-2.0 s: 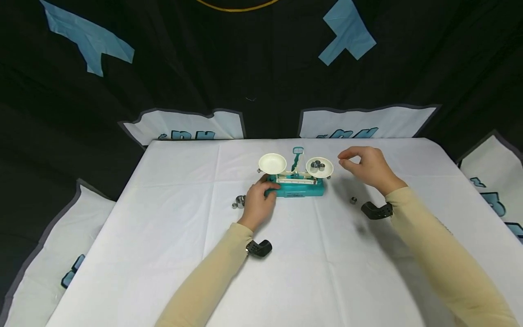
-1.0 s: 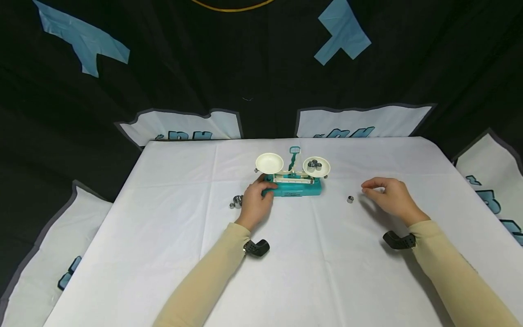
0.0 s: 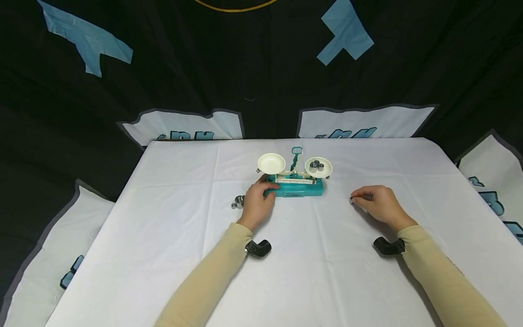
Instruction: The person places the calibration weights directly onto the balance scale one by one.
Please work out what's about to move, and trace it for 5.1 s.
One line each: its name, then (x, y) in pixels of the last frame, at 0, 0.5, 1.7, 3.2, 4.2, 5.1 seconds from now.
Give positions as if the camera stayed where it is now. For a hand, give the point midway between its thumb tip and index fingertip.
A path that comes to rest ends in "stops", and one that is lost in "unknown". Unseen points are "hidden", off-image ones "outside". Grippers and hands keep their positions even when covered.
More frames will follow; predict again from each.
small steel hex nut: (352, 201) (351, 200) (342, 169) (318, 171) stops
right hand: (345, 198) (346, 199) (337, 168) (315, 169) (314, 167) (327, 165)

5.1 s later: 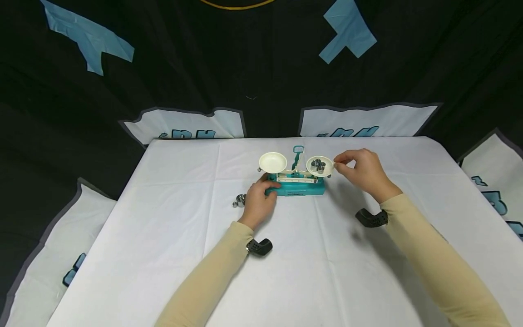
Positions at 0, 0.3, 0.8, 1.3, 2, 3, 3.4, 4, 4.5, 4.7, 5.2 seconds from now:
left hand: (271, 188) (271, 188) (270, 188) (270, 188) (270, 189) (270, 189) (270, 188) (265, 186) (241, 177) (231, 179) (231, 191)
right hand: (328, 164) (337, 166) (347, 174) (344, 181) (317, 190) (308, 189) stops

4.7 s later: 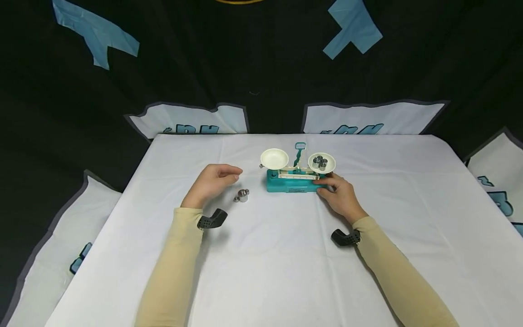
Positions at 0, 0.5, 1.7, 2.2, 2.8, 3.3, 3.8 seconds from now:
large steel calibration weight: (243, 195) (243, 195) (243, 196) (242, 195) (239, 185) (249, 162) (268, 148)
left hand: (233, 174) (233, 187) (237, 193) (236, 191) (233, 181) (242, 160) (262, 145)

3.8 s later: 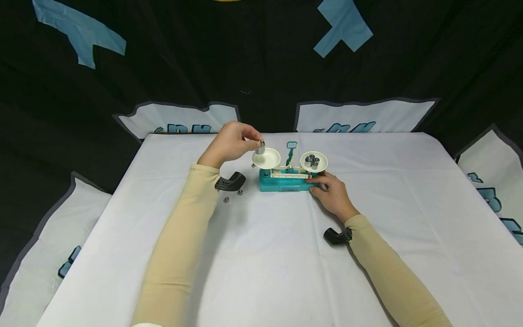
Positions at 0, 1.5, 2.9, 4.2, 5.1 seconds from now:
large steel calibration weight: (260, 148) (271, 157) stops
left hand: (254, 144) (265, 152) (225, 171) (220, 197) (224, 199)

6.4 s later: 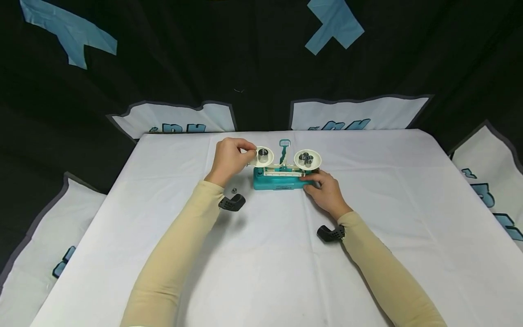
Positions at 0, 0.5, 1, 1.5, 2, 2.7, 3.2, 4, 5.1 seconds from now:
small steel calibration weight: (234, 191) (234, 191) (234, 191) (234, 191) (234, 191) (234, 191) (234, 190) (232, 182) (253, 160)
left hand: (249, 150) (251, 152) (249, 150) (234, 148) (202, 153) (220, 181) (230, 187) (225, 179) (245, 158)

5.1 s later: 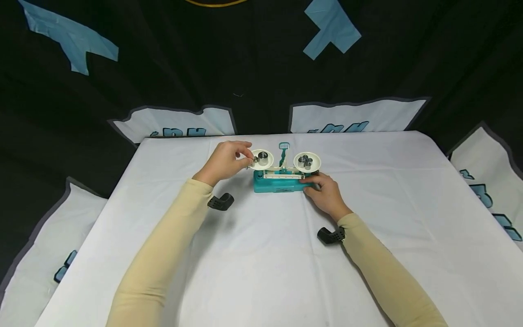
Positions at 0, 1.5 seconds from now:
left hand: (245, 160) (224, 161)

